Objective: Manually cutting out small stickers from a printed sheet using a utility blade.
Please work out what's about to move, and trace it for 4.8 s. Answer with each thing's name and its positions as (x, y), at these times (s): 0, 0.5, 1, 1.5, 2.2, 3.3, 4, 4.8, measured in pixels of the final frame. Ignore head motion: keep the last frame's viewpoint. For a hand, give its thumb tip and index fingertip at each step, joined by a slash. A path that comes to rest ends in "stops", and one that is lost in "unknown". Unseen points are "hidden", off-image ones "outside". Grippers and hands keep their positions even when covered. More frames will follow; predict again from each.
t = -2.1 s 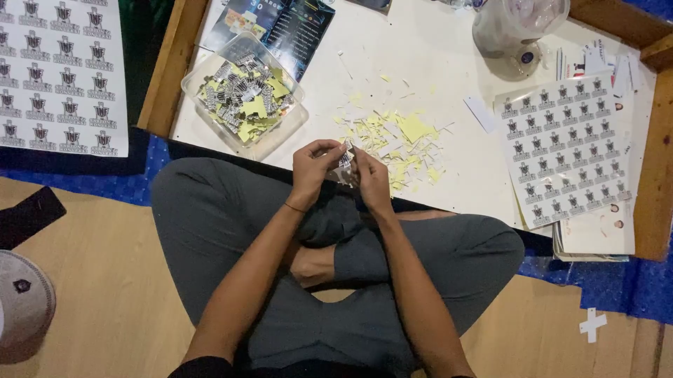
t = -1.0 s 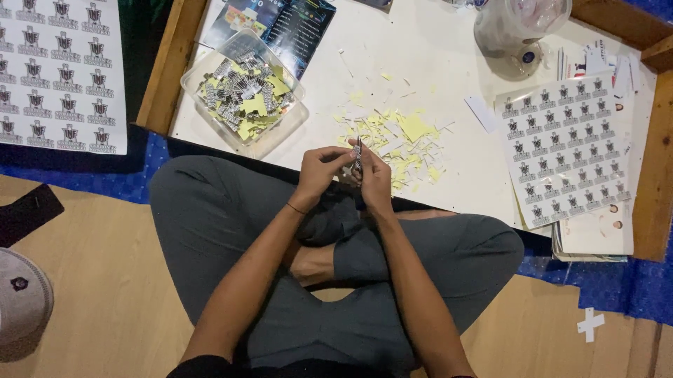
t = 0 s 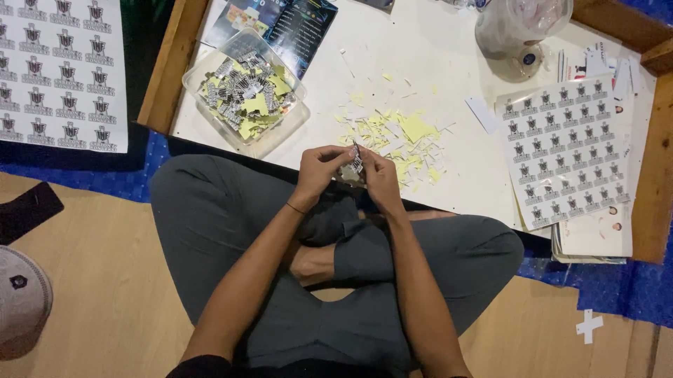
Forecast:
small dark cutting snips: (359, 154) (359, 156) (365, 150) (378, 150) (384, 152) (359, 148) stops
right hand: (364, 150)/(350, 153) (366, 151)/(354, 147) (375, 144)/(357, 148) (369, 146)/(366, 146) (368, 145)/(365, 151) (366, 141)/(355, 164) (366, 143)/(349, 137) (366, 146)/(347, 146)

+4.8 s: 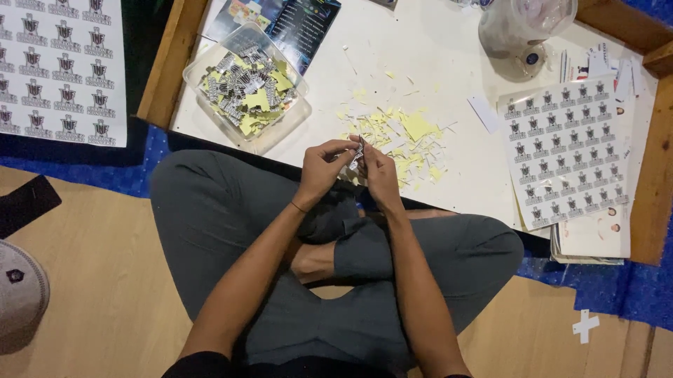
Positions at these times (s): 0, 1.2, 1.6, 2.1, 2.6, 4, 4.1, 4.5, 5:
small black-and-white logo sticker: (355, 158) (345, 150) (340, 146) (337, 144) (337, 144) (343, 142) (349, 140) (349, 133) (351, 133)
left hand: (352, 153)/(355, 143) (347, 148)/(345, 127) (346, 144)/(342, 122) (339, 142)/(336, 120) (340, 142)/(340, 122) (352, 148)/(344, 128) (353, 146)/(349, 135) (347, 143)/(349, 147) (350, 143)/(350, 148)
right hand: (368, 145)/(349, 145) (366, 144)/(360, 171) (364, 145)/(355, 165) (359, 147)/(350, 164) (356, 146)/(357, 175) (348, 159)/(352, 161) (352, 156)/(354, 159) (354, 153)/(352, 158) (357, 150)/(357, 170)

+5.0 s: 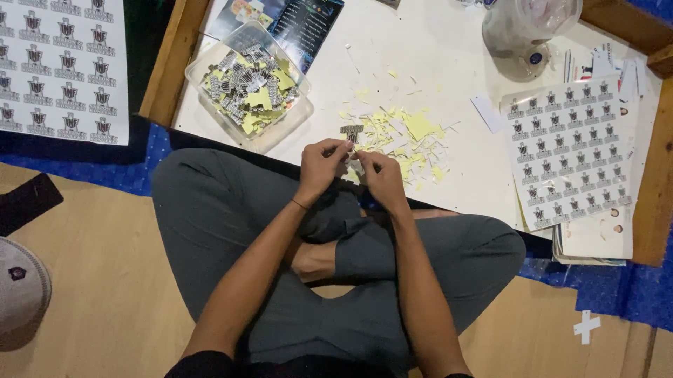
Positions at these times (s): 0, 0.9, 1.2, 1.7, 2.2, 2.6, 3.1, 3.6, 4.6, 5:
small black-and-white logo sticker: (351, 133) (350, 134) (345, 131) (357, 150) (352, 138) stops
small dark cutting snips: (359, 155) (358, 155) (358, 153) (379, 158) (370, 154) (356, 153) stops
right hand: (357, 150)/(358, 171) (356, 155)/(356, 162) (357, 152)/(354, 155) (363, 153)/(364, 154) (367, 148)/(357, 155) (362, 150)/(349, 159) stops

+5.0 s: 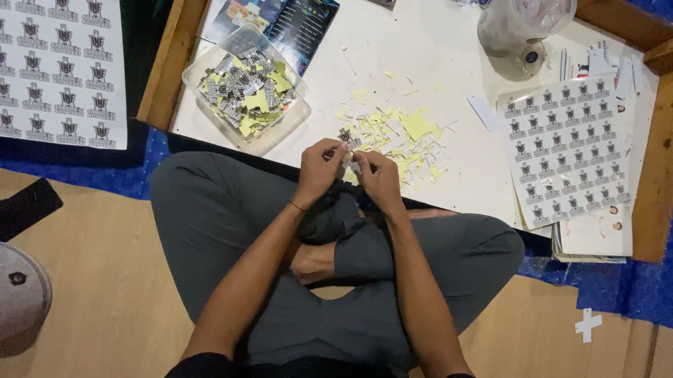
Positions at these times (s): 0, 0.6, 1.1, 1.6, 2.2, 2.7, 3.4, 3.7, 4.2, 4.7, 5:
right hand: (357, 154)/(352, 161) (357, 152)/(346, 168) (356, 151)/(344, 166) (358, 151)/(345, 166) (359, 149)/(347, 172) (361, 150)/(346, 166) (361, 148)/(352, 180) (360, 148)/(352, 180) (361, 148)/(351, 179) (361, 148)/(347, 172) (363, 150)/(348, 166)

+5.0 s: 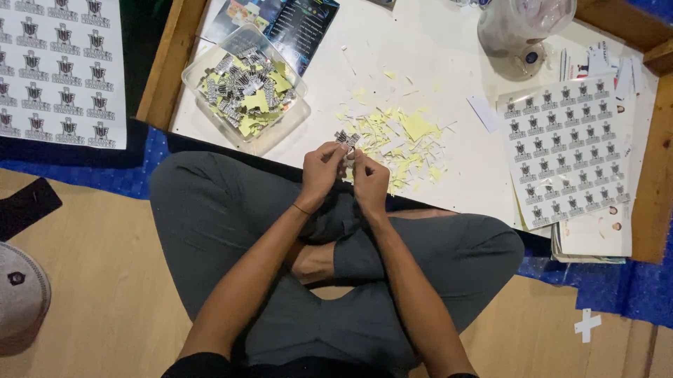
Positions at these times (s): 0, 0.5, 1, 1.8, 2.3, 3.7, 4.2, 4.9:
small dark cutting snips: (353, 155) (362, 152) (359, 151) (354, 154) (354, 154) (352, 155) (368, 153) (373, 158)
right hand: (363, 150)/(348, 166) (370, 148)/(352, 162) (367, 149)/(350, 166) (359, 148)/(349, 163) (359, 150)/(349, 164) (362, 151)/(348, 163) (374, 145)/(359, 160) (354, 156)/(358, 147)

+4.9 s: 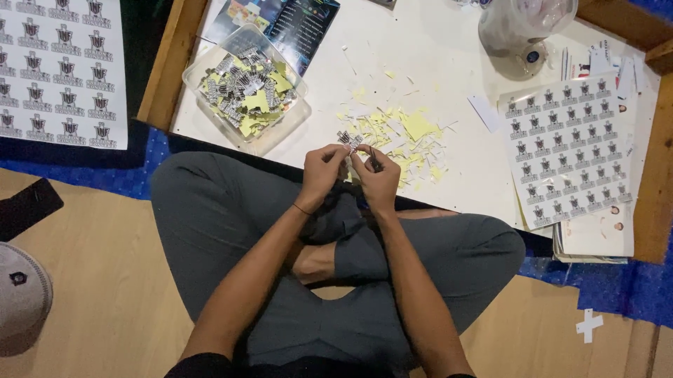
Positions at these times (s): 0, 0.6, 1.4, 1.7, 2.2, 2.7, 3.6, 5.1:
small dark cutting snips: (373, 159) (384, 158) (368, 160) (372, 160) (353, 155) (352, 156) (372, 156) (355, 157)
right hand: (353, 156)/(358, 147) (365, 148)/(367, 147) (350, 151)/(349, 157) (354, 153)/(352, 157) (361, 150)/(344, 161) (355, 148)/(349, 175) (357, 150)/(356, 155) (356, 152)/(355, 174)

